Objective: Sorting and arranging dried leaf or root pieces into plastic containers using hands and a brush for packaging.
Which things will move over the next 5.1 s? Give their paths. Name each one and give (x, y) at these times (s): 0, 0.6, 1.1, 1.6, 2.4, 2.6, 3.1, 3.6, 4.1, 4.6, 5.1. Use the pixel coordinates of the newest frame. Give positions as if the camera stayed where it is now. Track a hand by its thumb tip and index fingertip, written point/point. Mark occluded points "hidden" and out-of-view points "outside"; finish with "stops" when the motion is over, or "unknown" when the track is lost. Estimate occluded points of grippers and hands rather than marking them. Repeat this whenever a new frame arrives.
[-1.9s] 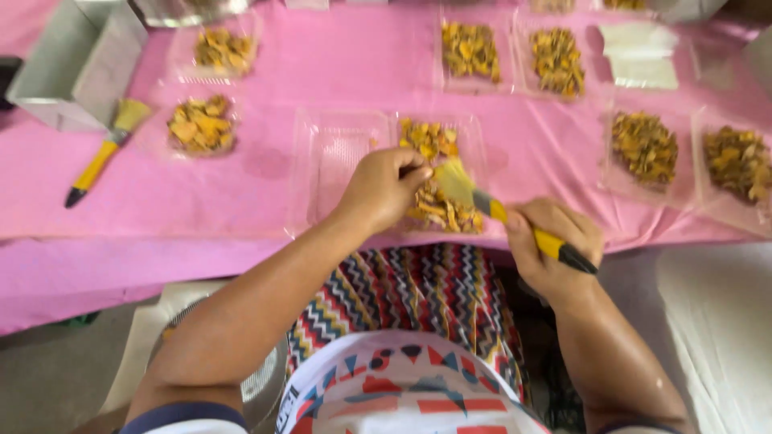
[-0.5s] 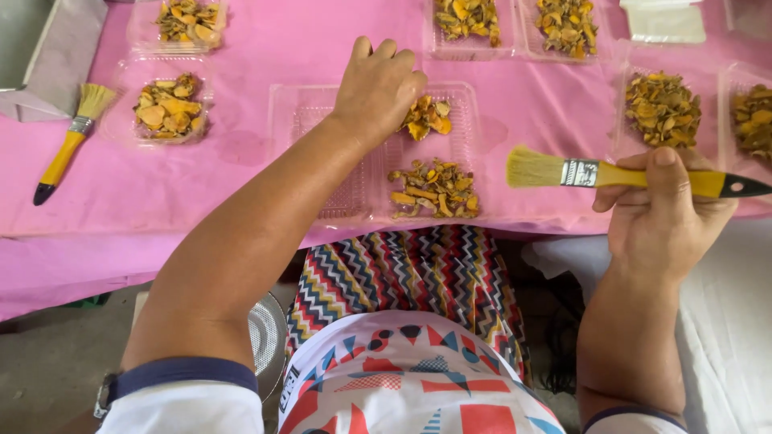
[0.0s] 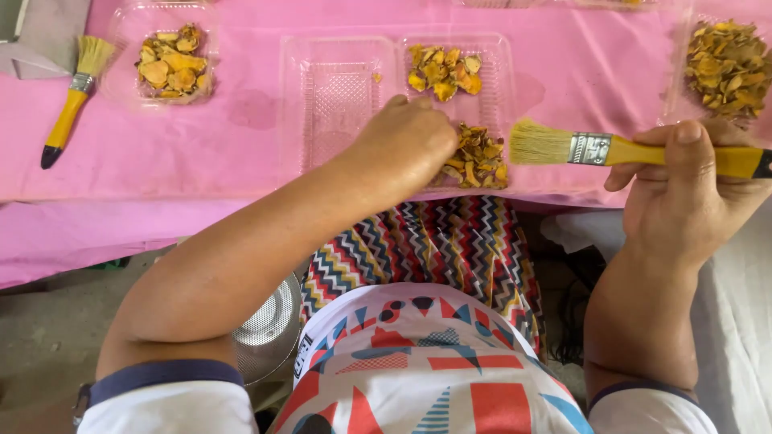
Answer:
yellow-handled paintbrush: (645, 153) (644, 159) (648, 156) (568, 169) (627, 138) (667, 154) (657, 163) (641, 164) (627, 165) (605, 159) (558, 180)
dried orange root slice: hidden hidden hidden (470, 103) (462, 57) hidden hidden hidden hidden hidden hidden
left hand: (435, 165)/(425, 171) (429, 166)/(426, 180) (426, 148)/(426, 165) (468, 119)/(477, 111) (454, 72)/(456, 75) (426, 46)/(436, 59) (436, 136)/(430, 136) (432, 142)/(451, 140) (420, 150)/(423, 160) (425, 143)/(468, 105) (458, 122)/(466, 81)
right hand: (689, 129)/(659, 149) (702, 134)/(675, 151) (688, 131)/(671, 148) (555, 141)/(551, 159) (644, 114)/(622, 129) (693, 124)/(664, 142) (683, 138)/(651, 159) (670, 138)/(649, 155) (646, 138)/(628, 153) (619, 139)/(595, 148) (566, 147)/(546, 160)

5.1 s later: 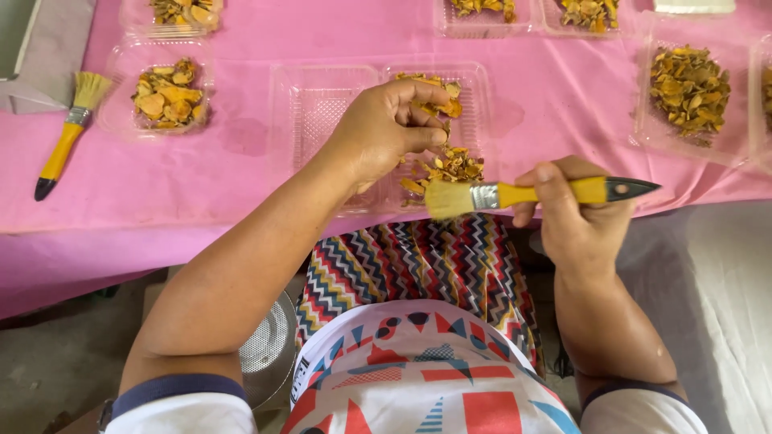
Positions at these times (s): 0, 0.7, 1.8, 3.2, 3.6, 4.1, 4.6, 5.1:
yellow-handled paintbrush: (540, 193) (624, 158) (607, 171) (613, 125) (579, 130) (612, 100) (624, 133) (613, 148)
dried orange root slice: hidden hidden hidden (458, 143) (457, 127) (448, 100) hidden hidden
left hand: (445, 141)/(451, 103) (408, 81)/(427, 85) (417, 161)/(427, 177) (454, 128)/(464, 122) (451, 117)/(458, 111) (443, 94)/(450, 86) (422, 67)/(415, 76) (410, 66)/(415, 72)
right hand: (546, 162)/(528, 174) (648, 139)/(620, 148) (625, 154)/(604, 163) (638, 110)/(619, 125) (619, 107)/(597, 120) (636, 96)/(617, 105) (651, 116)/(628, 124) (635, 134)/(614, 141)

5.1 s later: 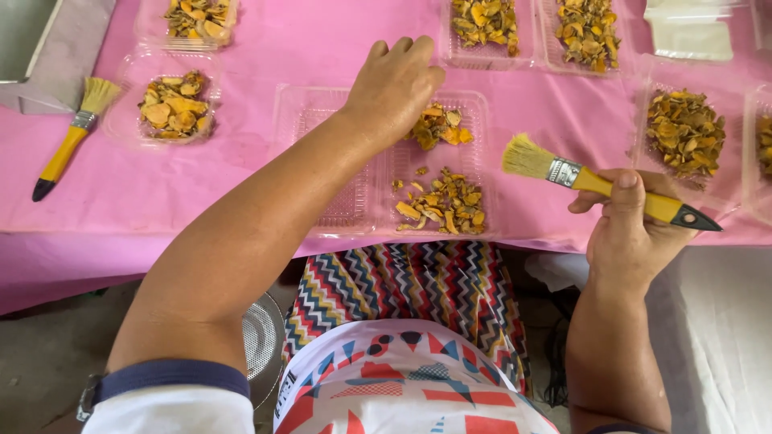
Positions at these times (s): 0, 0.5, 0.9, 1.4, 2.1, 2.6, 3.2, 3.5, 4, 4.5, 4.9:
yellow-handled paintbrush: (609, 186) (597, 195) (550, 192) (603, 200) (611, 208) (536, 216) (609, 208) (617, 217) (615, 222) (620, 231) (626, 232)
left hand: (415, 89)/(420, 95) (397, 171)/(404, 182) (448, 159)/(451, 170) (431, 106)/(422, 111) (417, 179)/(431, 194) (442, 171)/(446, 179) (422, 114)/(414, 117) (400, 96)/(415, 104) (428, 198)/(437, 219) (442, 207)/(439, 213) (448, 213)/(458, 219)
right hand: (630, 174)/(610, 178) (617, 182)/(601, 185) (571, 182)/(562, 184) (615, 182)/(601, 189) (624, 192)/(606, 198) (543, 201)/(532, 201) (621, 192)/(605, 200) (630, 202)/(611, 209) (634, 208)/(618, 217) (640, 215)/(621, 226) (645, 218)/(626, 230)

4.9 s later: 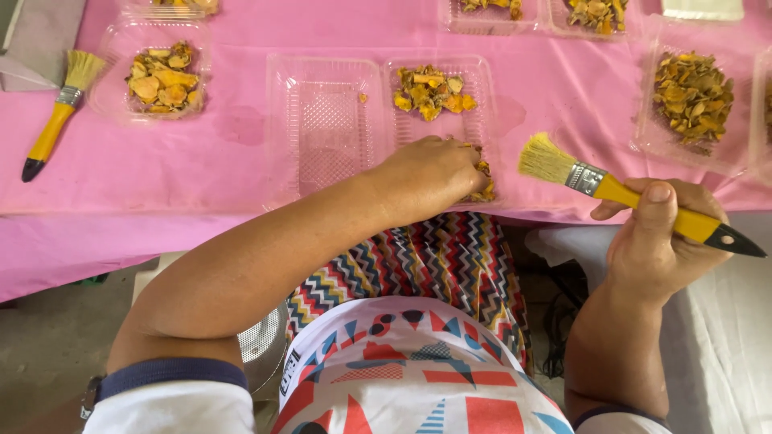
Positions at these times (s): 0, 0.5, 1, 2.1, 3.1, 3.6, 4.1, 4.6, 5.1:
yellow-handled paintbrush: (637, 200) (635, 203) (632, 200) (615, 148) (640, 168) (642, 174) (647, 181) (576, 188) (615, 191)
left hand: (453, 188)/(463, 194) (447, 183)/(456, 190) (444, 178)/(442, 191) (458, 130)/(460, 87) (450, 68)/(469, 43) (450, 84)/(450, 96) (454, 154)/(462, 158) (459, 125)/(463, 132) (428, 61)/(425, 71)
right hand: (658, 184)/(636, 199) (657, 184)/(635, 202) (652, 183)/(633, 198) (628, 134)/(609, 142) (656, 144)/(632, 156) (660, 150)/(635, 165) (665, 158)/(636, 168) (583, 170)/(567, 173) (623, 169)/(610, 180)

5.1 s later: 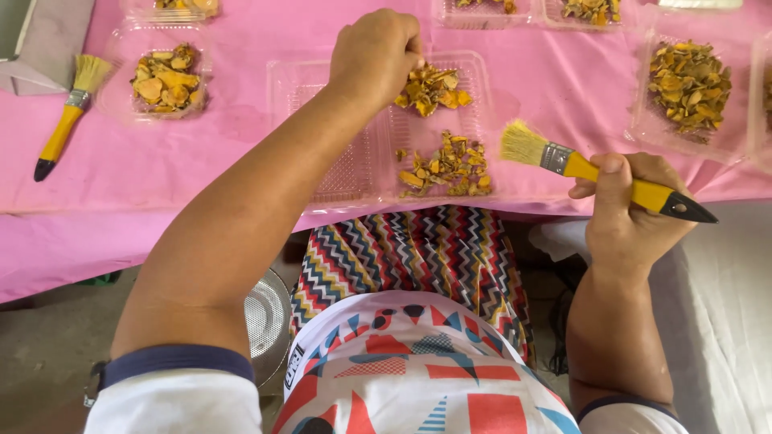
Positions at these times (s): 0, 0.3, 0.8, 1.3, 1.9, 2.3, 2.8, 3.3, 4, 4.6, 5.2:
yellow-handled paintbrush: (606, 177) (618, 180) (613, 183) (608, 184) (553, 188) (573, 170) (564, 137) (573, 138) (623, 144) (623, 163) (609, 166)
dried orange root slice: hidden hidden hidden hidden (443, 133) (447, 132) (452, 120) (444, 111) (440, 53) hidden hidden
left hand: (420, 55)/(417, 65) (398, 86)/(409, 86) (409, 176)/(411, 184) (413, 170)/(413, 180) (445, 122)/(444, 120) (446, 121)/(443, 109) (444, 120)/(448, 108) (443, 100)/(442, 92) (428, 53)/(435, 63) (425, 133)/(431, 151) (423, 166)/(419, 178)
right hand: (612, 155)/(601, 167) (627, 158)/(617, 170) (621, 159)/(610, 168) (614, 161)/(604, 172) (558, 166)/(543, 170) (588, 149)/(567, 153) (588, 109)/(572, 124) (575, 124)/(561, 128) (631, 125)/(619, 136) (636, 139)/(619, 149) (622, 145)/(612, 158)

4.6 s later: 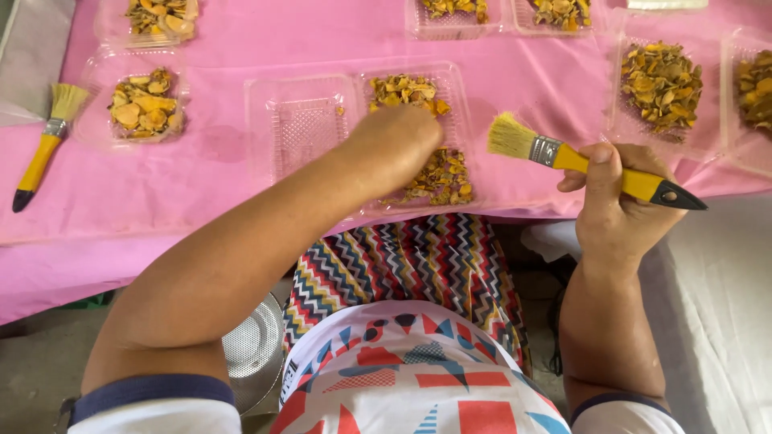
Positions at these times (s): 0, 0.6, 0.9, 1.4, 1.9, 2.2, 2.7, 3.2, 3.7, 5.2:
yellow-handled paintbrush: (594, 166) (581, 170) (580, 173) (560, 195) (526, 167) (525, 175) (528, 159) (517, 161) (570, 156) (511, 166)
left hand: (401, 143)/(408, 161) (402, 176)/(397, 189) (417, 183)/(416, 194) (415, 166)/(426, 156) (418, 161)/(419, 87) (417, 154)/(413, 86) (410, 143)/(403, 74) (404, 152)/(384, 58) (350, 69)/(387, 47) (434, 171)/(434, 181)
right hand: (604, 143)/(590, 152) (590, 150)/(583, 162) (588, 151)/(580, 161) (566, 178)/(555, 183) (534, 160)/(525, 160) (534, 154)/(519, 161) (545, 129)/(535, 151) (522, 137)/(513, 142) (576, 137)/(564, 146) (513, 150)/(509, 162)

